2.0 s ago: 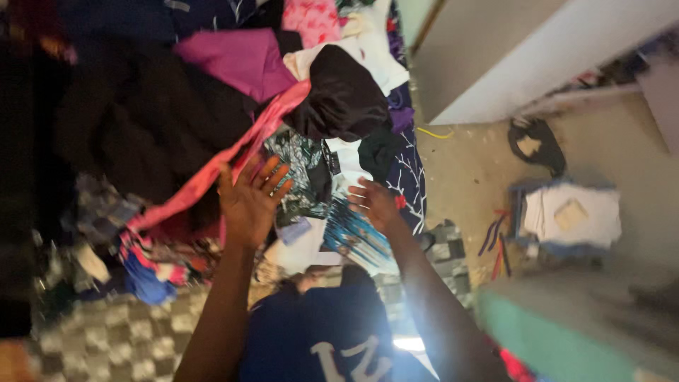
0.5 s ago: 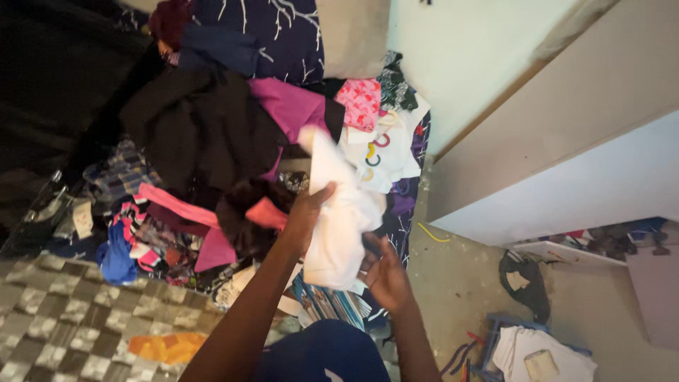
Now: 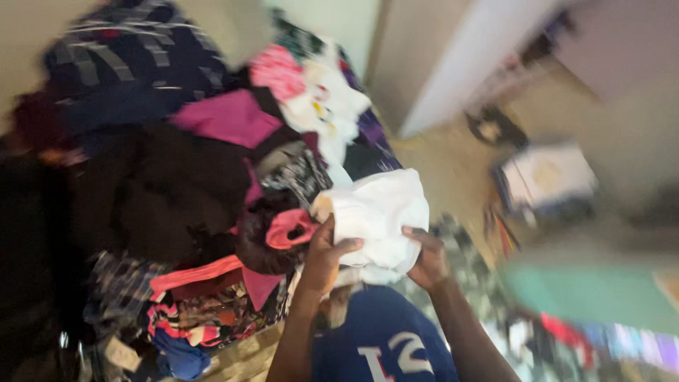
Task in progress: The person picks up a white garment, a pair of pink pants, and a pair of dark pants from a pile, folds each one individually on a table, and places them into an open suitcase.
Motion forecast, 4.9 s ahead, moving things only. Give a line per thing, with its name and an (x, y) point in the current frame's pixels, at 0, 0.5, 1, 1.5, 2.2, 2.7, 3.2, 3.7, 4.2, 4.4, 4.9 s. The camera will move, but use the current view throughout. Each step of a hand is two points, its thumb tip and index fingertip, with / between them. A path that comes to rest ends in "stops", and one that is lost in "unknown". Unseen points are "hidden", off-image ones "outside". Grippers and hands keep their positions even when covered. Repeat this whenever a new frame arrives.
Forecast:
white trousers: (373, 223) (417, 320) outside outside outside outside outside outside outside outside outside
left hand: (360, 242)/(358, 214) outside/(487, 357) outside outside outside outside outside outside outside outside outside
right hand: (407, 228)/(388, 219) (480, 358)/(476, 339) outside outside outside outside outside outside outside unknown

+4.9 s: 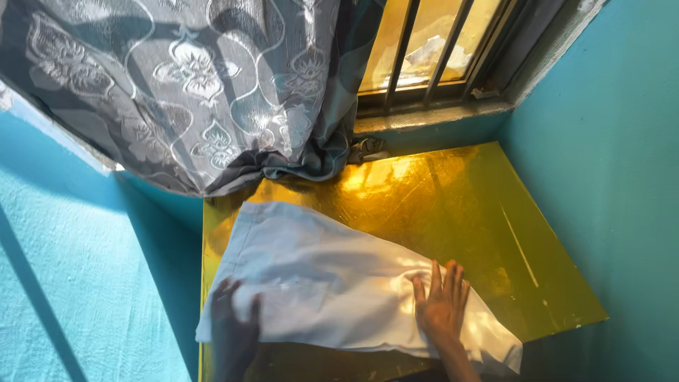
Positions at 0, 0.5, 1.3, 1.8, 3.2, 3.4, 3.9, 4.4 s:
white trousers: (345, 289) (363, 236) (363, 236) (363, 236) (347, 260) (353, 270) (349, 280) (352, 283)
grey floral curtain: (207, 90) (207, 90) (255, 24) (301, 78) (292, 139) stops
left hand: (258, 296)/(237, 280) (303, 226)/(282, 208) (327, 90)/(302, 63) (378, 122)/(360, 91) (290, 281)/(259, 262) (288, 284)/(259, 262) (293, 308)/(283, 296) (421, 323)/(424, 318)
right hand: (414, 274)/(437, 257) (426, 111)/(424, 101) (403, 77)/(392, 79) (427, 95)/(429, 88) (470, 301)/(490, 264) (526, 289)/(520, 267) (512, 331)/(530, 322) (490, 316)/(487, 316)

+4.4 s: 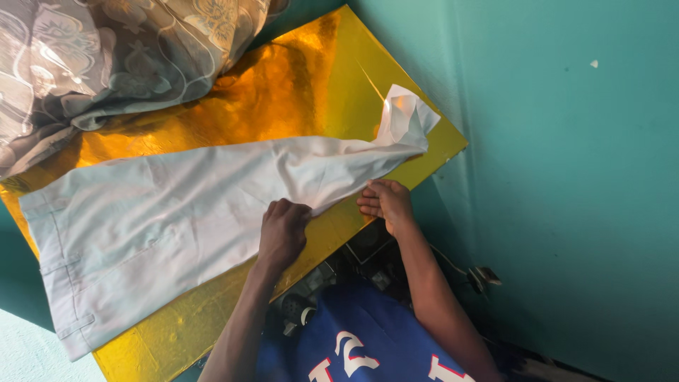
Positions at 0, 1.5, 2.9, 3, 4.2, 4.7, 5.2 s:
white trousers: (228, 207) (269, 175) (232, 173) (226, 175) (232, 168) (237, 171) (228, 164)
left hand: (307, 214)/(309, 209) (274, 213)/(263, 210) (99, 329)/(90, 353) (114, 323)/(101, 342) (95, 326)/(38, 330) (130, 323)/(99, 316) (149, 318)/(129, 311)
right hand: (371, 181)/(372, 184) (428, 97)/(436, 89) (299, 117)/(301, 102) (263, 143)/(258, 129) (274, 212)/(257, 208) (254, 244)/(237, 230) (231, 207)/(230, 202)

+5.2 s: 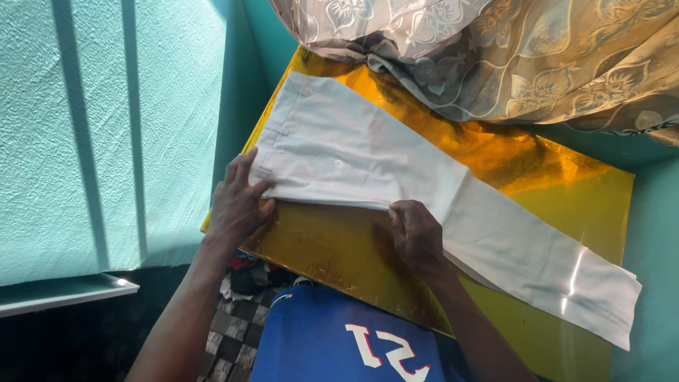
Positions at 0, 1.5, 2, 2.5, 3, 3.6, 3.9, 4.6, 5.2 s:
white trousers: (424, 186) (492, 69) (414, 190) (365, 184) (393, 195) (425, 198) (409, 194) stops
left hand: (272, 204)/(270, 187) outside (266, 187)/(271, 181) (293, 177)/(289, 170) (416, 197)/(404, 175) (477, 226)/(465, 189) (404, 165)/(386, 133) (361, 111)/(345, 77) (430, 228)/(430, 192)
right hand: (392, 212)/(396, 208) outside (602, 289)/(605, 278) (623, 301)/(635, 313) (635, 298)/(655, 303) (544, 240)/(566, 229) (531, 231)/(557, 220) (517, 232)/(547, 229) (495, 212)/(513, 204)

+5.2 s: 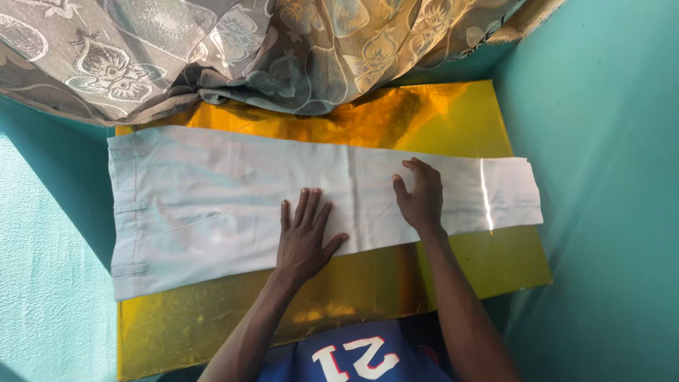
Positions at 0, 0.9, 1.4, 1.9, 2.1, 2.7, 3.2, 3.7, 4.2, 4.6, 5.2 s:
white trousers: (313, 202) (328, 194) (335, 207) (462, 193) (473, 188) (281, 213) (321, 213) (331, 209) (335, 213) (331, 211) (376, 206)
left hand: (346, 235)/(329, 201) (359, 244)/(351, 251) (351, 268)/(346, 257) (510, 286)/(512, 264) (426, 277)/(442, 264) (171, 253)/(150, 248) (232, 232)/(221, 207) (284, 224)/(250, 203) (249, 235)/(222, 232) (246, 236)/(238, 229) (405, 201)/(382, 160)
right hand: (396, 179)/(407, 164) (347, 160)/(351, 152) (409, 158)/(394, 142) (581, 89)/(574, 86) (508, 68)/(503, 56) (342, 214)/(350, 197) (412, 203)/(430, 190) (370, 183)/(379, 159) (392, 160)/(400, 143) (401, 143)/(406, 125) (400, 185)/(390, 170)

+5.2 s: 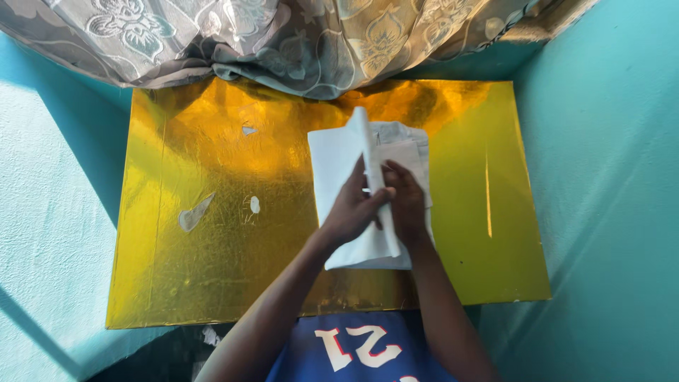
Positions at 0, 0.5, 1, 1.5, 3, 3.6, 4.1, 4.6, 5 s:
white trousers: (366, 196) (378, 195) (383, 193) (376, 219) outside outside outside hidden outside
left hand: (391, 192)/(376, 150) (400, 209)/(400, 190) (374, 212)/(360, 186) (356, 243)/(328, 223) outside outside unknown
right hand: (395, 178)/(388, 164) (414, 180)/(420, 157) (387, 185)/(391, 164) (396, 225)/(431, 195) outside outside unknown

